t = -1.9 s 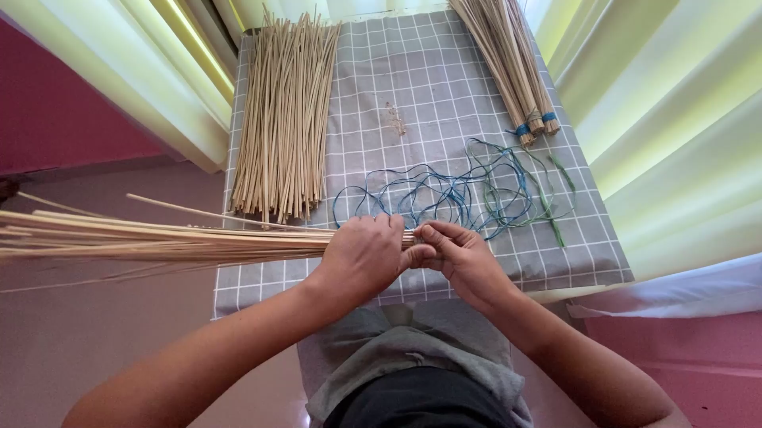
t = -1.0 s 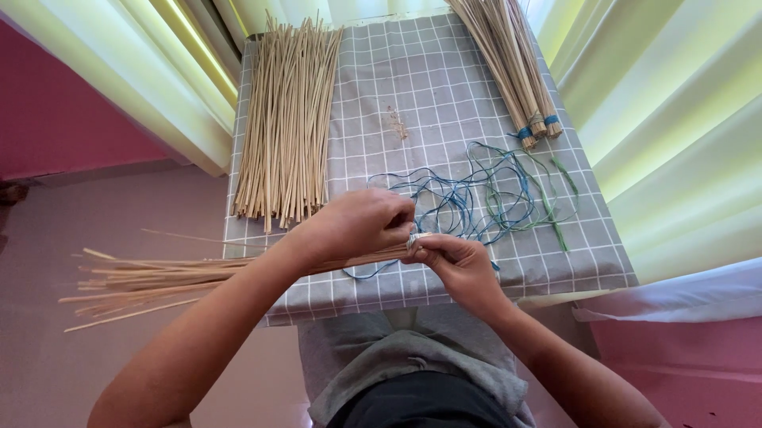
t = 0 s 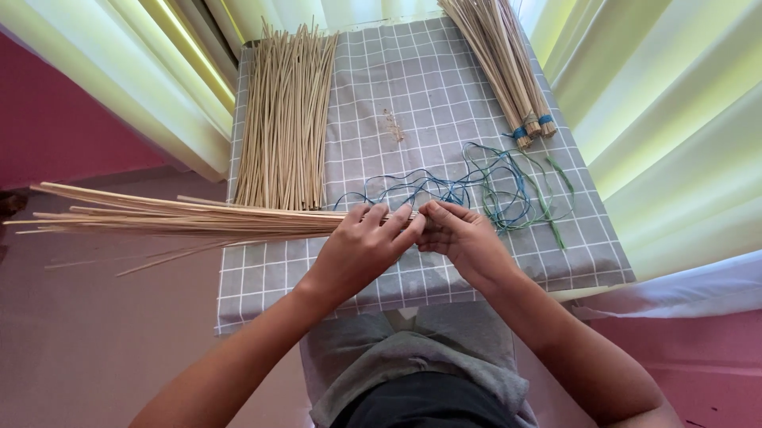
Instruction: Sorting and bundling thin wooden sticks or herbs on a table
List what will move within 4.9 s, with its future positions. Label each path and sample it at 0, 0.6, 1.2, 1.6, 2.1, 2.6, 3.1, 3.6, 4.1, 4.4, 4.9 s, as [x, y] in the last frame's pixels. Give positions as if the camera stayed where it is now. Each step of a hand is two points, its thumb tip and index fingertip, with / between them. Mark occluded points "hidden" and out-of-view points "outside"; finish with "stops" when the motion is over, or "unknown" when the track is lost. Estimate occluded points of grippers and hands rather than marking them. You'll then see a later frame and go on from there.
tied bundle of thin wooden sticks: [232, 221] [257, 252] [279, 267] stops
left hand: [403, 233]/[419, 220] [400, 237]/[413, 228] [404, 237]/[409, 230] [410, 235]/[415, 227] [415, 229]/[419, 231] [416, 227]/[418, 228] [416, 223]/[421, 220] [416, 225]/[420, 218] [412, 226]/[421, 219] stops
right hand: [434, 207]/[422, 209] [411, 207]/[414, 198] [410, 209]/[410, 203] [411, 209]/[410, 205] [412, 202]/[411, 198] [407, 207]/[405, 201] [429, 223]/[425, 218] [426, 218]/[432, 211] [428, 228]/[425, 227] [427, 236]/[420, 228] [425, 237]/[420, 229]

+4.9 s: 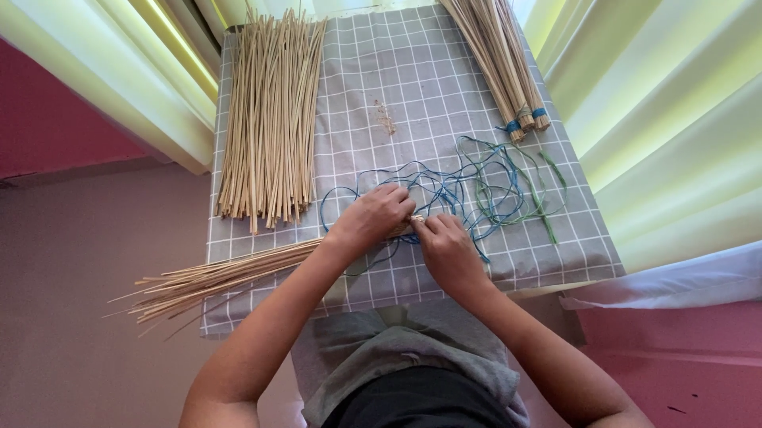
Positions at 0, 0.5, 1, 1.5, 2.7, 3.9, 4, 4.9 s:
right hand: [418, 232]/[413, 224] [420, 233]/[415, 226] [420, 234]/[419, 230] [412, 232]/[407, 223] [417, 225]/[412, 212] [419, 214]/[418, 208] [422, 212]/[420, 206] [418, 224]/[417, 214]

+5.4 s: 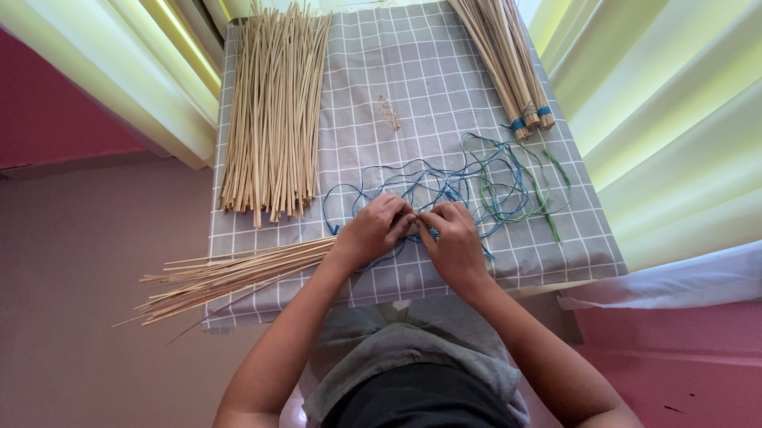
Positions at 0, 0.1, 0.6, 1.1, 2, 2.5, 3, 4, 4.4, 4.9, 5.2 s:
tied bundle of thin wooden sticks: [276, 259] [276, 260] [276, 260] [276, 260] [334, 250] [327, 251] [254, 259] [257, 237] [398, 61] [484, 34] [477, 41]
left hand: [410, 216]/[412, 217] [410, 217]/[411, 217] [409, 216]/[411, 215] [408, 217]/[412, 215] [409, 218]/[405, 213] [409, 218]/[397, 214] [388, 206]/[380, 199] [409, 285]/[410, 272] [448, 216]/[453, 174] [426, 270]/[426, 261] [422, 272]/[424, 269]
right hand: [419, 222]/[419, 215] [419, 222]/[420, 216] [414, 225]/[419, 225] [420, 223]/[426, 226] [415, 240]/[423, 243] [413, 241]/[419, 239] [435, 232]/[438, 228] [438, 289]/[425, 268] [473, 194]/[466, 185] [483, 86]/[501, 84] [491, 100]/[496, 80]

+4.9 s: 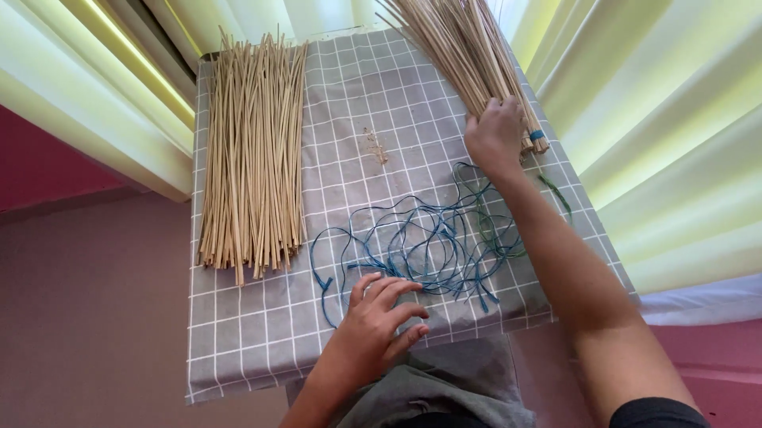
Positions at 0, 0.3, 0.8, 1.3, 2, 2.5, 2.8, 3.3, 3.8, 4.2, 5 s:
tied bundle of thin wooden sticks: [467, 65] [460, 71] [450, 73] [449, 84] stops
small bunch of thin wooden sticks: hidden hidden hidden hidden hidden [381, 120] [354, 90] [358, 94] [374, 97] [369, 102] [349, 103]
left hand: [426, 329]/[425, 316] [421, 332]/[423, 326] [398, 319]/[401, 310] [302, 209]/[293, 209] [310, 204]/[311, 214] [330, 190]/[335, 192] [353, 161]/[354, 163] [363, 173]/[361, 170] [335, 165]/[332, 171] [298, 188]/[285, 190] [340, 149]/[343, 147]
right hand: [469, 113]/[487, 109] [479, 125]/[482, 105] [464, 115]/[501, 70] [455, 112]/[502, 71] [339, 189]/[340, 191] [373, 149]/[362, 154] [364, 137]/[353, 147] [353, 152]/[356, 156] [374, 140]/[367, 156] [374, 144]/[367, 164] [349, 162]/[351, 174]

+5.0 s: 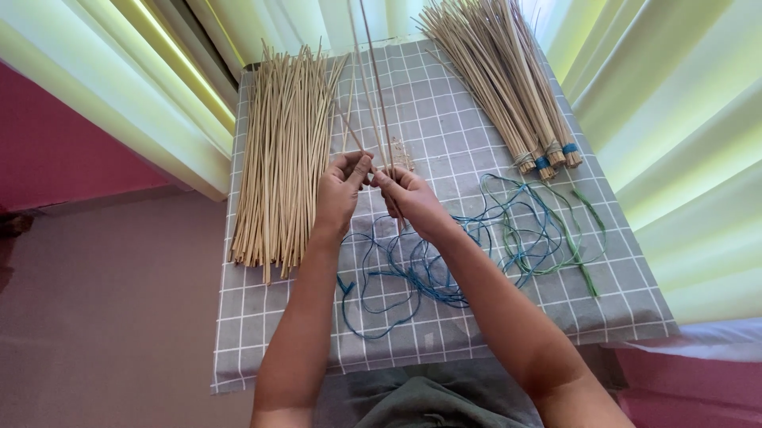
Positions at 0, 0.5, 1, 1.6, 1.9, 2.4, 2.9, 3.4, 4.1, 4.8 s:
small bunch of thin wooden sticks: [379, 113] [391, 114] [362, 117] [388, 115] [392, 112] [394, 113] [394, 114] [368, 117] [390, 116] [404, 115]
left hand: [368, 157]/[371, 155] [334, 186]/[326, 191] [359, 160]/[362, 164] [329, 188]/[317, 190] [322, 179]/[315, 180] [323, 171]/[322, 170] [343, 166]/[342, 164] [362, 169]/[362, 163] [335, 194]/[324, 197] [351, 165]/[350, 168]
right hand: [376, 170]/[378, 182] [392, 166]/[386, 172] [370, 179]/[368, 189] [386, 170]/[383, 180] [392, 165]/[386, 176] [393, 165]/[385, 173] [388, 166]/[381, 175] [364, 187]/[367, 191] [386, 169]/[380, 182] [393, 163]/[388, 173]

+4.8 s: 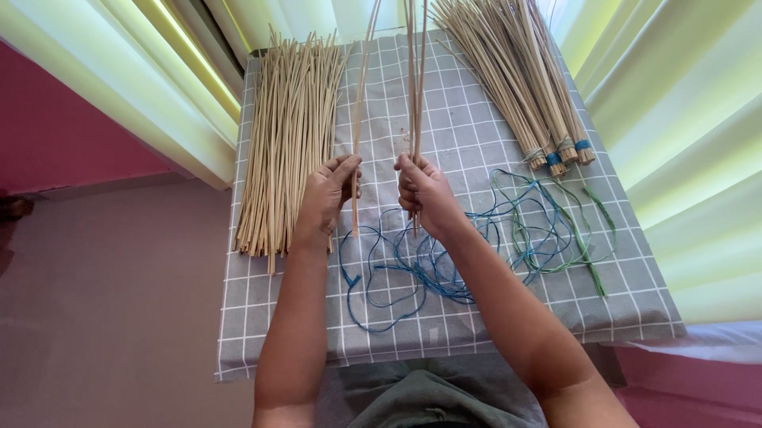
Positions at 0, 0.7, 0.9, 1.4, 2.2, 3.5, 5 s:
small bunch of thin wooden sticks: [416, 107] [367, 110] [384, 110] [396, 109] [407, 109] [391, 110] [375, 113]
left hand: [359, 157]/[358, 160] [376, 162]/[372, 162] [328, 159]/[324, 164] [333, 186]/[321, 183] [331, 162]/[327, 163] [338, 178]/[325, 185] [355, 159]/[352, 168]
right hand: [402, 156]/[397, 166] [372, 180]/[376, 186] [389, 172]/[386, 177] [394, 164]/[390, 174] [404, 156]/[396, 167] [393, 164]/[389, 170] [386, 168]/[388, 181]

